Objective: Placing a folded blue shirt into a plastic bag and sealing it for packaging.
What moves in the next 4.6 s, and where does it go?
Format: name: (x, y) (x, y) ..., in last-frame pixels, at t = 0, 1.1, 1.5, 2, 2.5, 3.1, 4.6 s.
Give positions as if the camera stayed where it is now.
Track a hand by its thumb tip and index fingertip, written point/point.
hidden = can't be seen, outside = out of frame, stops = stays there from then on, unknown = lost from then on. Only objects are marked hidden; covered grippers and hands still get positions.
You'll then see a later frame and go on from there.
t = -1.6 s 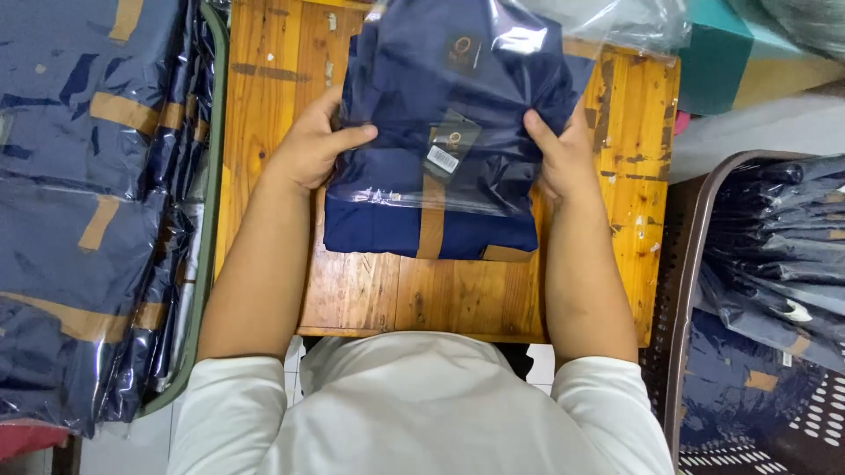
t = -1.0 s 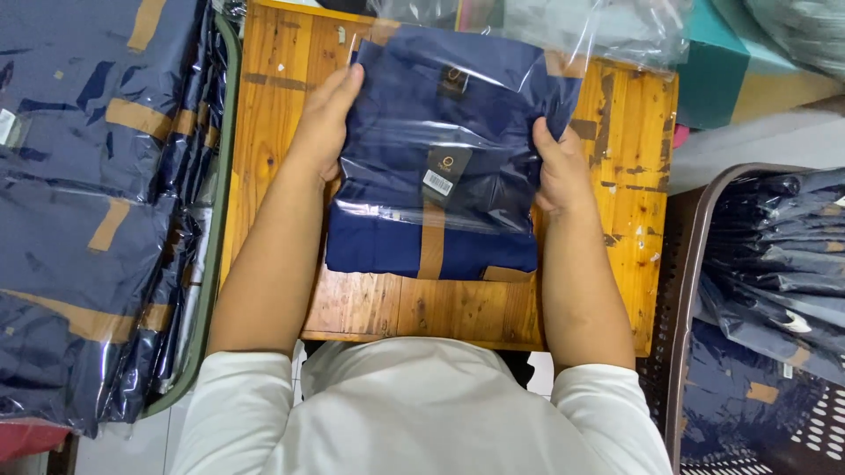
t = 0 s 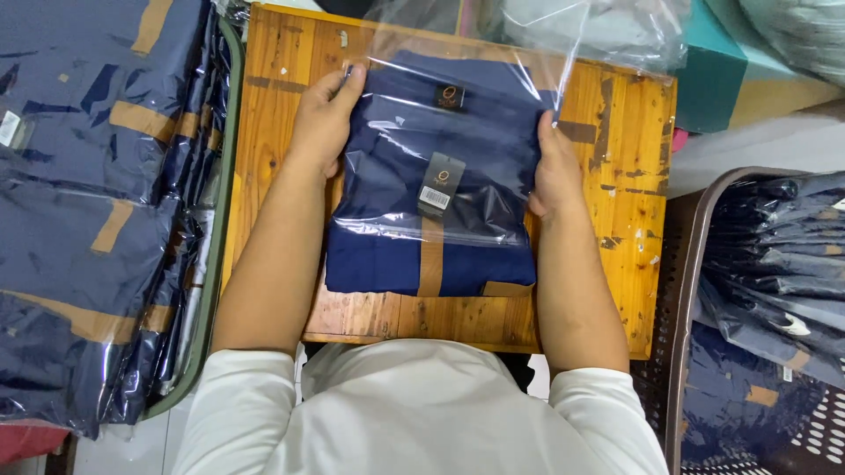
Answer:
folded navy blue shirt: (440, 174) (437, 198) (441, 200) (436, 198) (433, 199) (432, 191) (438, 161)
clear plastic bag: (452, 119) (443, 132) (447, 125) (442, 124) (436, 119) (435, 122) (439, 114)
left hand: (363, 66)/(375, 72) (372, 40)/(356, 51) (357, 45)/(360, 52) (364, 102)/(361, 126) (356, 167)/(335, 166) (355, 167)/(345, 155) (375, 252)/(337, 216)
right hand: (551, 109)/(517, 113) (516, 134)/(507, 127) (517, 137)/(514, 127) (534, 137)/(528, 137) (392, 307)/(392, 278) (391, 290)/(391, 230) (497, 229)/(522, 225)

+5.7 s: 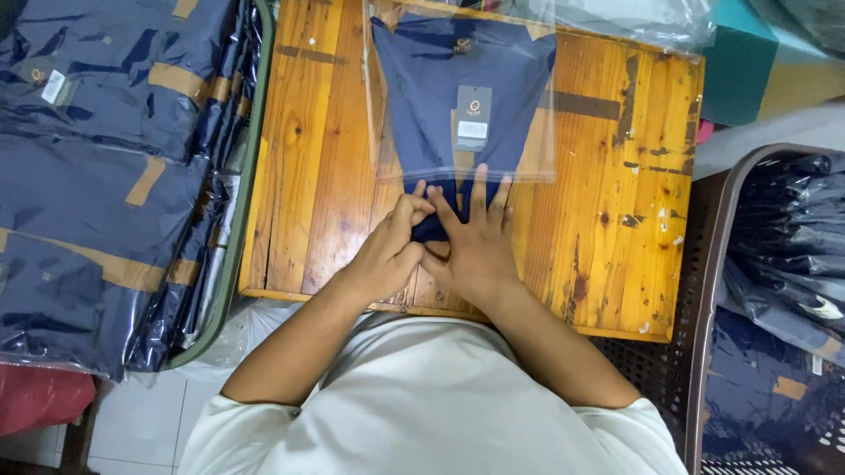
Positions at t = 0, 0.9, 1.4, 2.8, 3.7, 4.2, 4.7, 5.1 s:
folded navy blue shirt: (459, 116) (458, 113) (457, 111) (456, 83) (468, 73) (444, 77) (472, 68) (472, 83)
clear plastic bag: (462, 79) (462, 77) (457, 73) (453, 61) (468, 58) (442, 62) (473, 56) (477, 72)
left hand: (413, 252)/(432, 219) (475, 173)/(496, 155) (479, 169)/(498, 142) (379, 91)/(340, 61) (428, 121)/(419, 125) (397, 78)/(423, 74) (422, 90)/(472, 93) (409, 87)/(474, 84)
right hand: (422, 253)/(433, 188) (410, 242)/(428, 196) (429, 233)/(430, 198) (492, 191)/(476, 157) (516, 166)/(496, 136) (518, 173)/(491, 146) (518, 158)/(496, 135) (502, 167)/(484, 143)

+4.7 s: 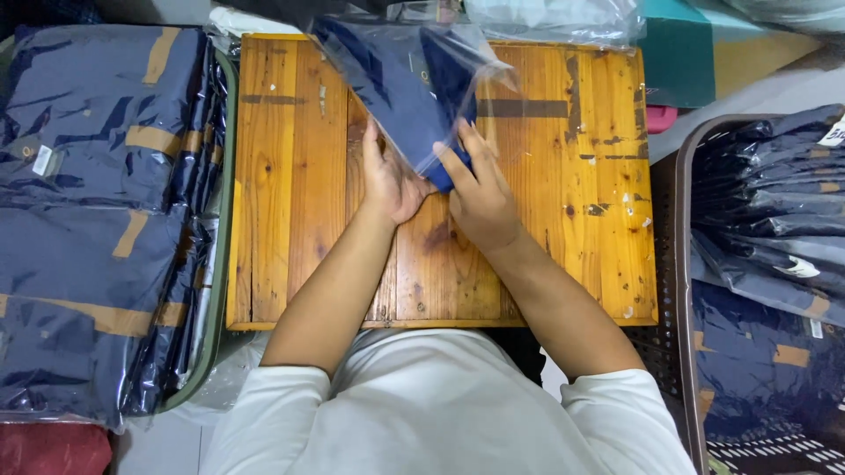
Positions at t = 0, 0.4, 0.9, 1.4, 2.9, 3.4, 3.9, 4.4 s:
folded navy blue shirt: (409, 90) (413, 103) (407, 86) (407, 93) (413, 110) (419, 114) stops
clear plastic bag: (409, 79) (417, 92) (411, 79) (412, 89) (416, 115) (422, 121) stops
left hand: (369, 115)/(421, 112) (356, 115)/(420, 103) (387, 122)/(438, 125) (368, 117)/(425, 113) (400, 171)/(373, 165) (373, 158)/(353, 163) (379, 166)/(361, 167) (474, 277)/(470, 278)
right hand: (463, 163)/(438, 145) (452, 174)/(432, 155) (439, 149)/(421, 135) (429, 181)/(402, 140) (460, 185)/(475, 145) (434, 207)/(455, 164) (440, 199)/(490, 149) (458, 202)/(471, 163)

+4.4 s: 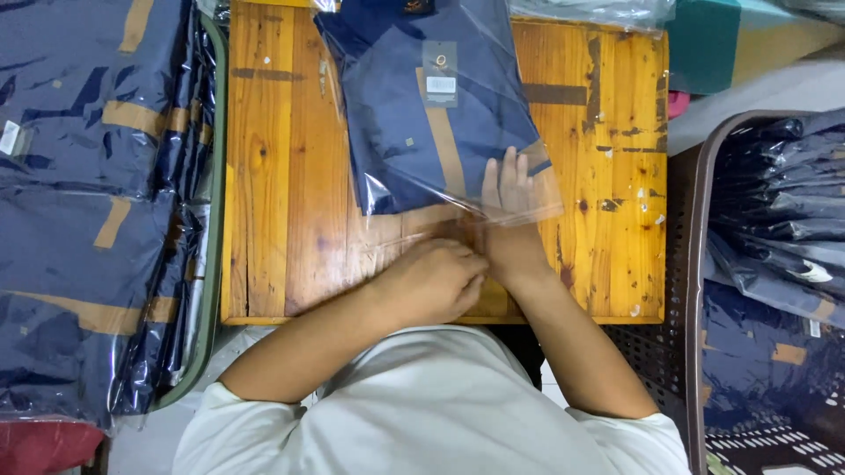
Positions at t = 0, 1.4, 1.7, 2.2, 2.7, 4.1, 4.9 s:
folded navy blue shirt: (433, 100) (425, 106) (427, 110) (432, 113) (424, 115) stops
clear plastic bag: (436, 111) (425, 112) (426, 118) (429, 121) (424, 124) (419, 121) (427, 121)
left hand: (485, 281)/(480, 280) (462, 216)/(475, 165) (460, 237)/(469, 181) (505, 216)/(520, 165) (486, 252)/(477, 190) (424, 215)/(424, 206) (352, 133)/(347, 139)
right hand: (470, 198)/(485, 156) (514, 213)/(516, 198) (506, 225)/(502, 210) (499, 241)/(502, 237) (522, 236)/(515, 227) (384, 140)/(384, 88) (366, 129)/(345, 63)

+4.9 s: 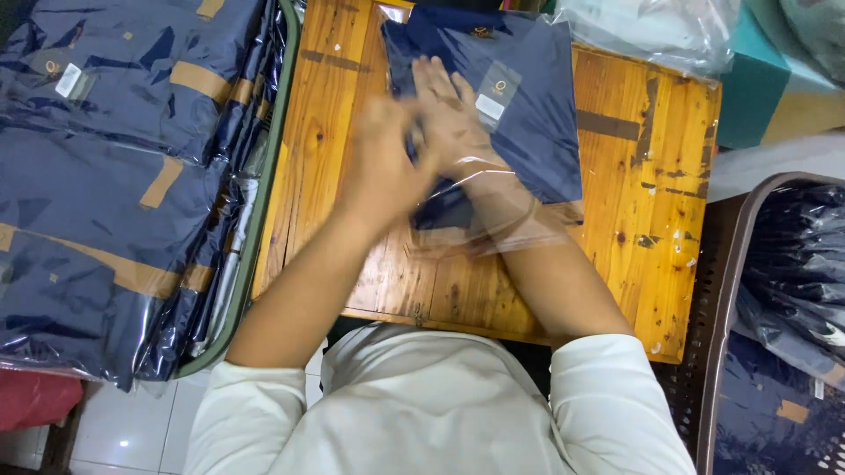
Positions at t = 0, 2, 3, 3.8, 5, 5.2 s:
folded navy blue shirt: (486, 121) (478, 109) (475, 113) (478, 109) (464, 101) (466, 109)
clear plastic bag: (486, 132) (477, 122) (475, 124) (476, 122) (462, 115) (465, 122)
left hand: (431, 132)/(424, 137) (391, 52)/(381, 33) (388, 52)/(369, 22) (414, 111)/(404, 71) (434, 124)/(397, 72) (433, 140)/(401, 85)
right hand: (424, 130)/(416, 63) (390, 79)/(391, 31) (430, 222)/(427, 174) (392, 240)/(386, 171) (485, 179)/(521, 129) (500, 180)/(528, 142)

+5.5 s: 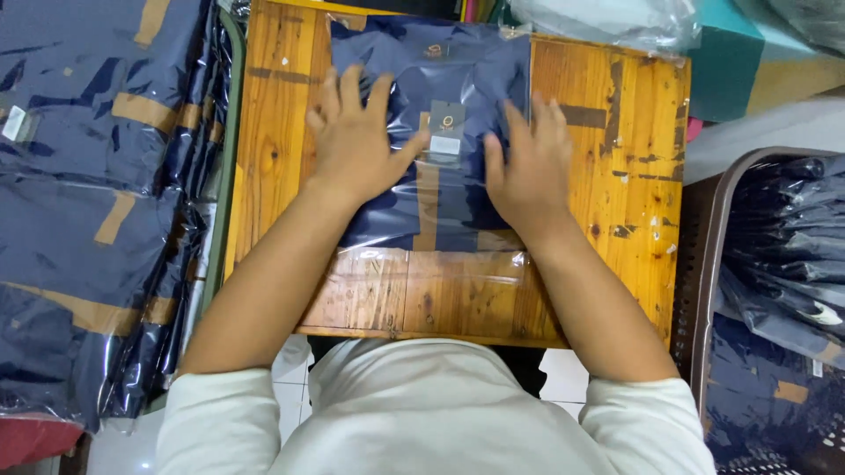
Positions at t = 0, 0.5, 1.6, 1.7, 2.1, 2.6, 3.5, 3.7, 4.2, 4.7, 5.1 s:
folded navy blue shirt: (430, 135) (429, 135) (436, 133) (434, 130) (432, 129) (432, 130) (431, 146) (433, 151) (339, 174) (389, 206) (397, 188)
clear plastic bag: (430, 148) (429, 149) (435, 147) (434, 144) (431, 143) (432, 145) (431, 159) (435, 163) (355, 189) (400, 207) (411, 190)
left hand: (431, 128)/(389, 70) (453, 91)/(399, 26) (392, 65)/(382, 19) (398, 80)/(382, 25) (433, 148)/(398, 76) (402, 129)/(387, 77) (342, 236)/(356, 210) (350, 237)/(372, 232) (400, 280)/(411, 255) (487, 121)/(472, 112) (502, 107)/(488, 75)
right hand: (490, 135)/(506, 106) (458, 87)/(485, 42) (479, 95)/(487, 54) (464, 114)/(473, 68) (446, 137)/(464, 86) (467, 134)/(490, 89) (505, 240)/(510, 211) (446, 311)/(468, 226) (467, 301)/(455, 249) (474, 240)/(459, 248) (531, 226)/(529, 241)

